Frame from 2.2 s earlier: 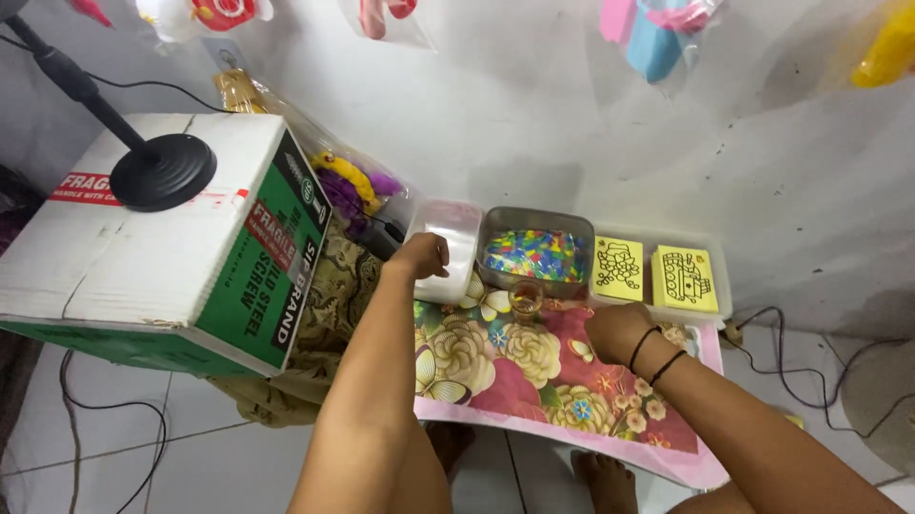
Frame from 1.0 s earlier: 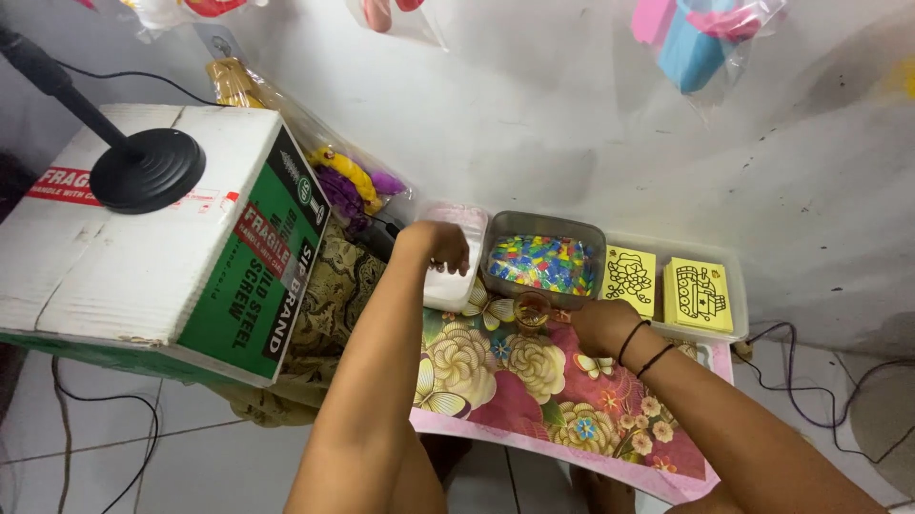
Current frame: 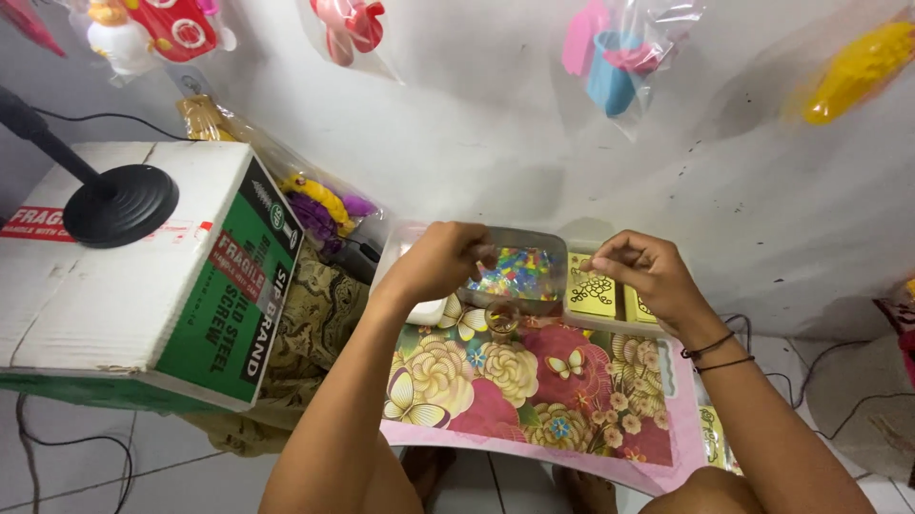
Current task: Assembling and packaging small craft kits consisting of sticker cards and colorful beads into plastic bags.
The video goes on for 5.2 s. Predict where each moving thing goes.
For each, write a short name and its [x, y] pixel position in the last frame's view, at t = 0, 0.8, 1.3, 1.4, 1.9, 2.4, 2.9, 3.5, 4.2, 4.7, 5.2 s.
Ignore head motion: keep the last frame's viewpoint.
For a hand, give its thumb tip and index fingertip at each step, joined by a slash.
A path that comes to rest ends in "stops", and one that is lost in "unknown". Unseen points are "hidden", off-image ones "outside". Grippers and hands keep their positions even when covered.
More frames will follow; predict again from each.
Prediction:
clear plastic bag: [526, 283] [556, 325] [546, 321] [545, 322] [539, 318] [536, 285] [529, 285] [526, 286] [514, 295] stops
yellow card with flower drawing: [590, 288] [590, 288] [590, 288] [590, 288] [590, 288] [590, 288] [592, 272] [602, 242] [593, 226] [603, 233] [571, 254]
left hand: [486, 254]/[488, 263] [545, 318]/[542, 318] [536, 314]/[532, 311] [537, 310]/[533, 308] [527, 315]/[525, 313] [521, 306]/[515, 301] [518, 303]/[511, 301] [507, 301]/[500, 300] [496, 307]/[488, 301] [488, 304]/[485, 298] [498, 301]/[490, 298]
right hand: [595, 264]/[591, 257] [572, 288]/[568, 284] [566, 281]/[569, 274] [556, 295]/[557, 286] [557, 283]/[542, 291] [582, 301]/[611, 289] [593, 295]/[610, 257] [623, 255]/[625, 242] [631, 247]/[624, 219] [622, 247]/[639, 232] [594, 264]/[608, 248]

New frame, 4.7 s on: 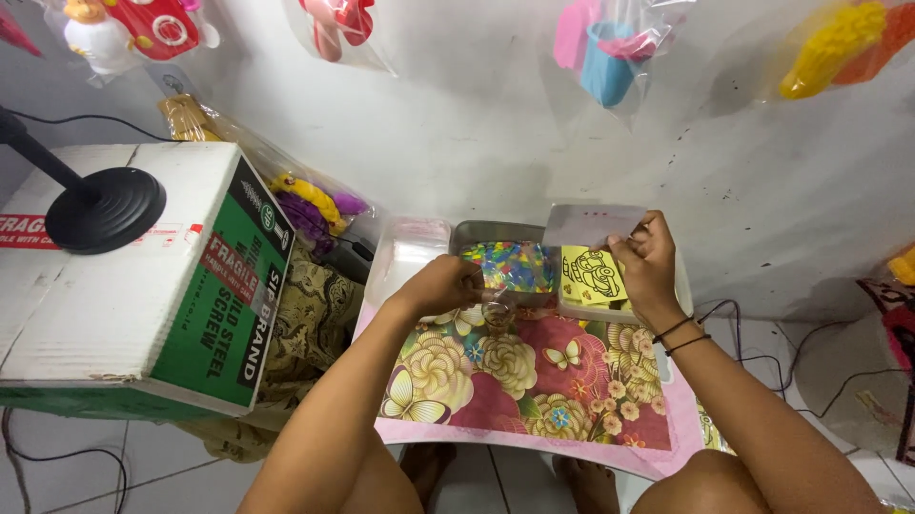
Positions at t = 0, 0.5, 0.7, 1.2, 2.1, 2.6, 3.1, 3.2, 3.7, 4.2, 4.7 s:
clear plastic bag: [500, 290] [501, 287] [504, 287] [501, 306] [518, 327] [511, 320] [513, 295] [512, 295] [513, 286] stops
yellow card with flower drawing: [592, 226] [562, 249] [549, 257] [541, 289] [536, 294] [534, 260] [520, 274] stops
left hand: [479, 300]/[476, 294] [489, 296]/[481, 294] [490, 294]/[482, 291] [487, 303]/[486, 301] [503, 304]/[497, 299] [499, 281]/[494, 278] [496, 273]/[490, 272] [497, 272]/[491, 272] [503, 288]/[502, 277] stops
right hand: [610, 239]/[627, 223] [583, 256]/[596, 241] [574, 263]/[584, 247] [555, 301]/[544, 278] [550, 325]/[540, 303] [579, 248]/[562, 228] [565, 261]/[550, 240] [569, 259]/[552, 239] [550, 274]/[547, 237] stops

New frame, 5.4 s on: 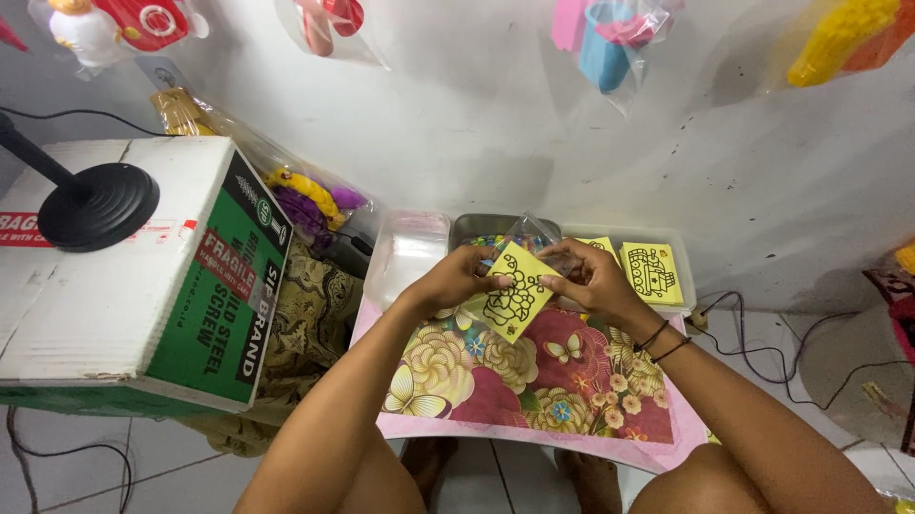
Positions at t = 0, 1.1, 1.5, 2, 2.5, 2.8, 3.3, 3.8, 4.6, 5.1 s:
clear plastic bag: [512, 280] [517, 295] [516, 292] [517, 284] [495, 248] [487, 233] [482, 259] [480, 260] [491, 279] [486, 291]
yellow card with flower drawing: [512, 291] [511, 306] [510, 304] [511, 297] [489, 257] [478, 245] [473, 268] [470, 269] [475, 290] [469, 301]
small packet of colorful beads: hidden hidden hidden hidden hidden hidden hidden [532, 263] [556, 252] [539, 257]
left hand: [508, 280]/[506, 274] [497, 311]/[501, 294] [491, 308]/[501, 287] [497, 305]/[502, 282] [479, 272]/[474, 252] [469, 262]/[462, 237] [452, 279]/[455, 250] [455, 281]/[453, 252] [454, 295]/[460, 269] [452, 306]/[459, 279]
right hand: [546, 280]/[542, 255] [547, 279]/[540, 274] [550, 279]/[540, 272] [554, 273]/[544, 266] [565, 251]/[565, 231] [551, 275]/[549, 270] [505, 287]/[514, 288] [536, 272]/[533, 266] [570, 252]/[566, 239] [553, 253]/[553, 244]

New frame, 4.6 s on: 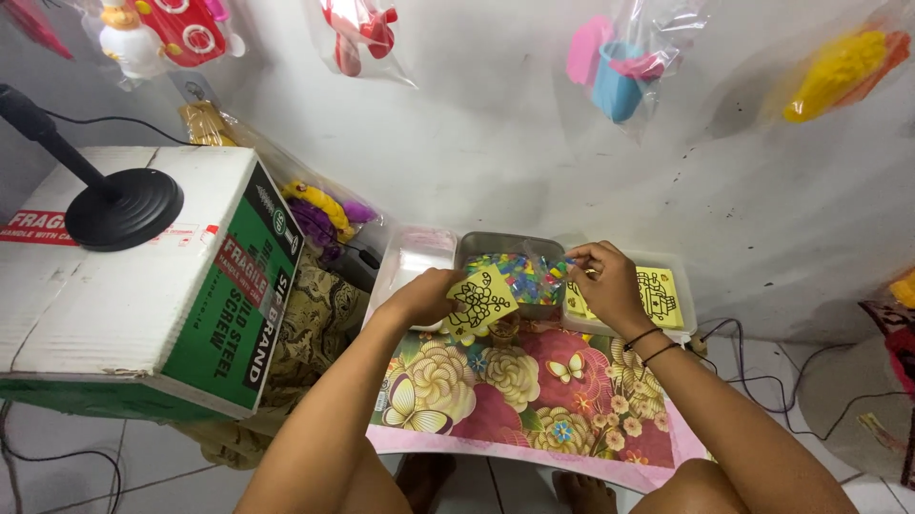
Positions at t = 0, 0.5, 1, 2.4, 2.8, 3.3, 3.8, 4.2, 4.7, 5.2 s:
clear plastic bag: [495, 293] [490, 304] [492, 308] [518, 312] [524, 311] [526, 315] [528, 319] [530, 319] [520, 305] [491, 288]
yellow card with flower drawing: [479, 303] [473, 313] [474, 317] [509, 314] [511, 312] [514, 317] [516, 322] [518, 322] [509, 308] [479, 291]
small packet of colorful beads: [559, 268] [543, 273] [544, 277] [512, 297] [515, 292] [509, 297] [504, 296] [505, 299] [500, 281] [472, 270]
left hand: [459, 307]/[464, 282] [456, 317]/[463, 292] [456, 322]/[463, 300] [501, 306]/[496, 298] [498, 303]/[494, 296] [499, 306]/[497, 302] [500, 311]/[496, 308] [499, 312]/[497, 309] [491, 293]/[490, 292] [465, 281]/[458, 278]
right hand: [573, 269]/[569, 256] [557, 269]/[557, 260] [560, 275]/[558, 264] [527, 309]/[536, 298] [528, 302]/[547, 299] [535, 298]/[539, 291] [528, 300]/[530, 293] [525, 303]/[532, 297] [538, 276]/[532, 281] [531, 337]/[523, 319]

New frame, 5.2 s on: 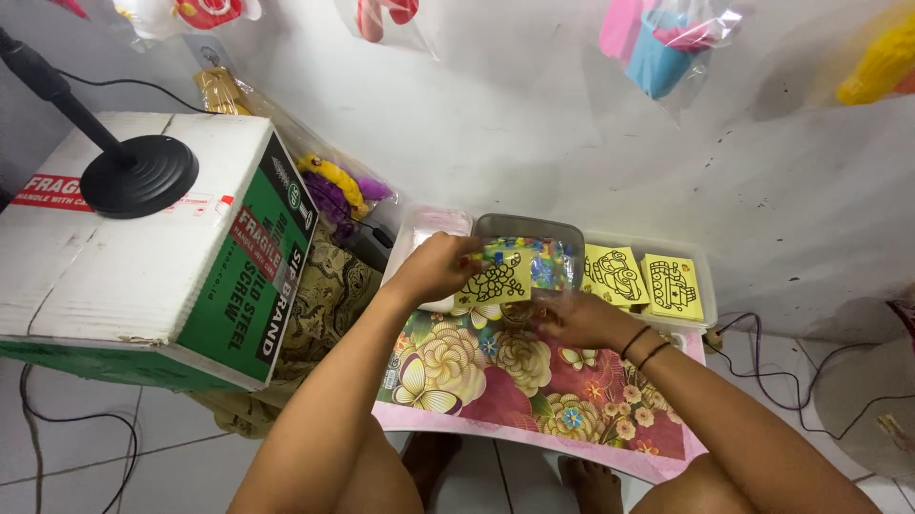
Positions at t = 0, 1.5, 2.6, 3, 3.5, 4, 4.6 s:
clear plastic bag: [508, 276] [512, 279] [519, 261] [529, 262] [528, 263] [522, 265] [518, 264]
yellow card with flower drawing: [495, 278] [499, 282] [508, 263] [518, 264] [517, 265] [511, 267] [507, 267]
left hand: [481, 268]/[474, 264] [486, 269]/[492, 259] [493, 258]/[488, 253] [502, 258]/[491, 257] [497, 259]/[488, 259] stops
right hand: [546, 328]/[538, 308] [528, 327]/[518, 318] [545, 328]/[539, 327] [547, 352]/[549, 350] [544, 350]/[547, 347] [548, 354]/[550, 354] [551, 349]/[552, 346]

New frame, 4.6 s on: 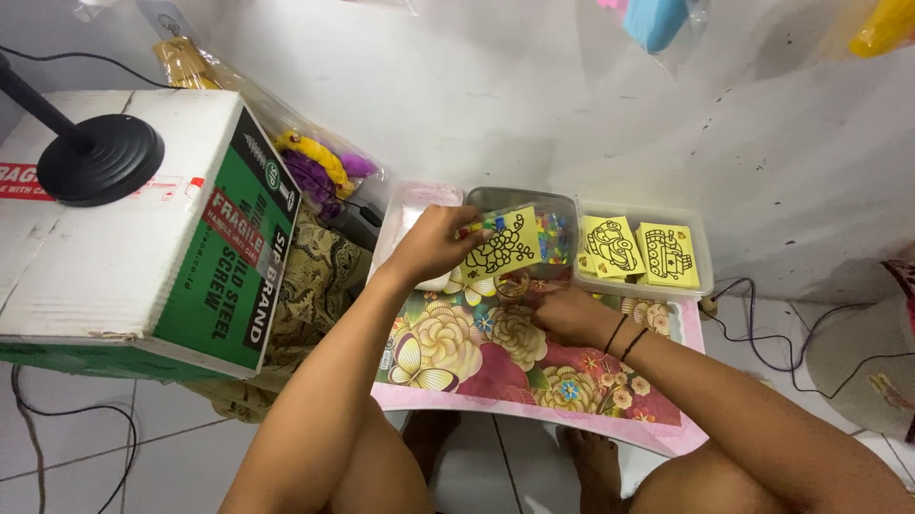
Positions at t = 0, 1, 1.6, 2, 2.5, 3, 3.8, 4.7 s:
clear plastic bag: [512, 240] [514, 244] [527, 261] [546, 273] [551, 273] [552, 276] [540, 213] [538, 260]
yellow card with flower drawing: [500, 243] [501, 247] [513, 266] [532, 277] [539, 276] [540, 278] [531, 225] [540, 264]
small packet of colorful beads: [488, 226] [486, 228] [498, 239] [517, 251] [518, 253] [519, 256] [496, 220] [515, 278]
left hand: [486, 238]/[481, 235] [484, 239]/[477, 237] [497, 254]/[492, 257] [515, 262]/[510, 268] [525, 284]/[523, 262] [526, 287]/[525, 265] [524, 240]/[509, 226] [504, 233]/[492, 195]
right hand: [548, 325]/[549, 322] [574, 277]/[572, 270] [611, 232]/[610, 223] [578, 268]/[584, 268] [576, 270]/[570, 257] [570, 274]/[567, 264] [614, 221]/[641, 174] [569, 271]/[589, 191]

